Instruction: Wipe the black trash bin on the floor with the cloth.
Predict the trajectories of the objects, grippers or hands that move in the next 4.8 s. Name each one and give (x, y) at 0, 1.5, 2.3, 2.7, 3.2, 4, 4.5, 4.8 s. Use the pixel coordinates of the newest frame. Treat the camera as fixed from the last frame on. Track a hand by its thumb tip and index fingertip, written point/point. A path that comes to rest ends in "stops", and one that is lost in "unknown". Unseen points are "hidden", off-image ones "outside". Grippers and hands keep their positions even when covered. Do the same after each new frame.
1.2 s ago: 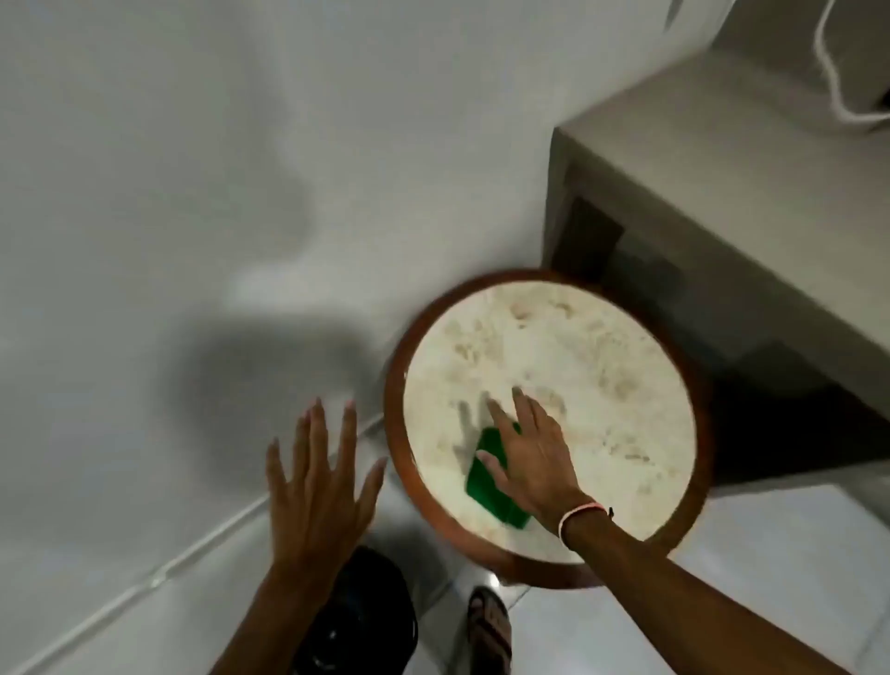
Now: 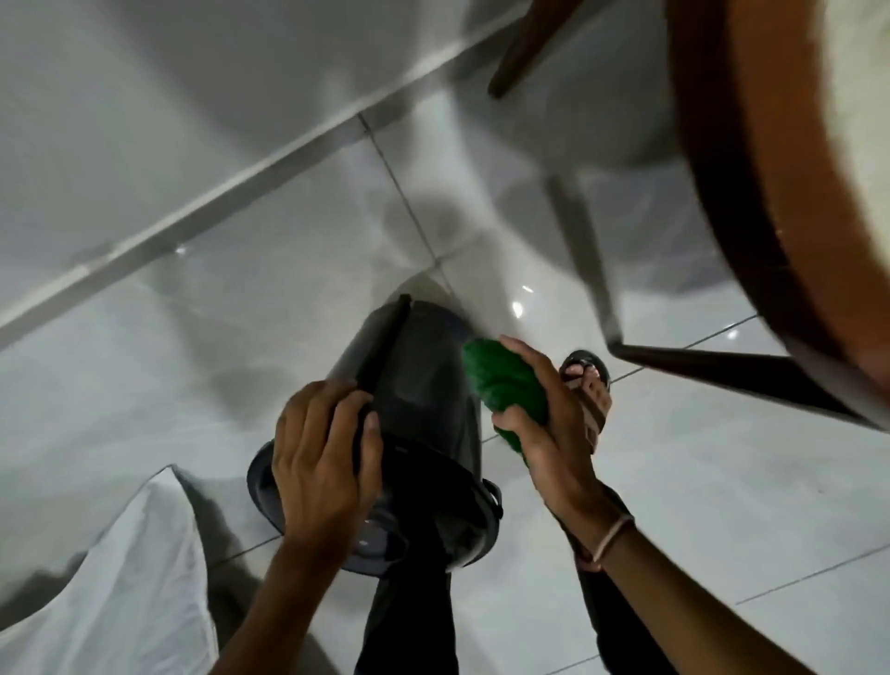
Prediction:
green cloth: (506, 385) (357, 390) (407, 406) (476, 391) (400, 484) (388, 512) (376, 534) (468, 422)
black trash bin: (394, 438) (342, 473) (312, 484) (367, 485) (385, 505) (404, 545) stops
left hand: (359, 406)/(358, 399) (254, 452)/(257, 453) (179, 524)/(199, 507) (346, 485)/(329, 494) (329, 573)/(269, 544) (386, 618)/(340, 568) (378, 624)/(330, 575) (394, 626)/(344, 574)
right hand: (496, 413)/(496, 339) (349, 389)/(351, 361) (402, 408)/(408, 388) (474, 374)/(477, 363) (402, 505)/(398, 477) (387, 548)/(373, 516) (376, 582)/(360, 543) (457, 431)/(461, 413)

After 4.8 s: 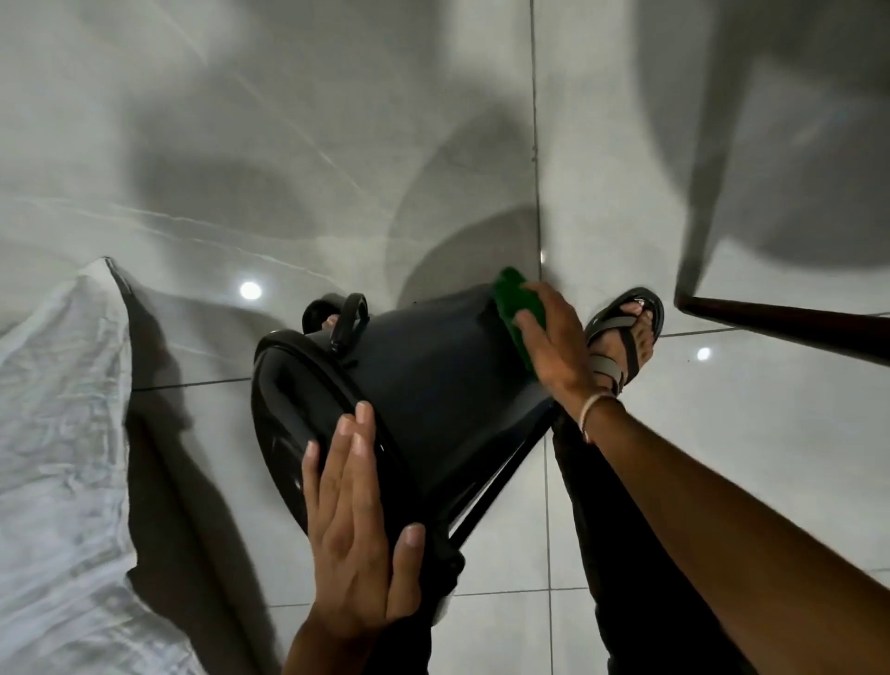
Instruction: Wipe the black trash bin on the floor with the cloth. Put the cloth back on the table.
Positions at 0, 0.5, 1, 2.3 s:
green cloth: (517, 312) (474, 303) (486, 302) outside
black trash bin: (407, 425) (409, 432) (420, 426) (498, 196)
left hand: (404, 504)/(355, 418) (424, 532)/(400, 444) (431, 501)/(423, 461) outside
right hand: (512, 312)/(515, 297) (464, 294)/(457, 288) (472, 292)/(480, 291) outside

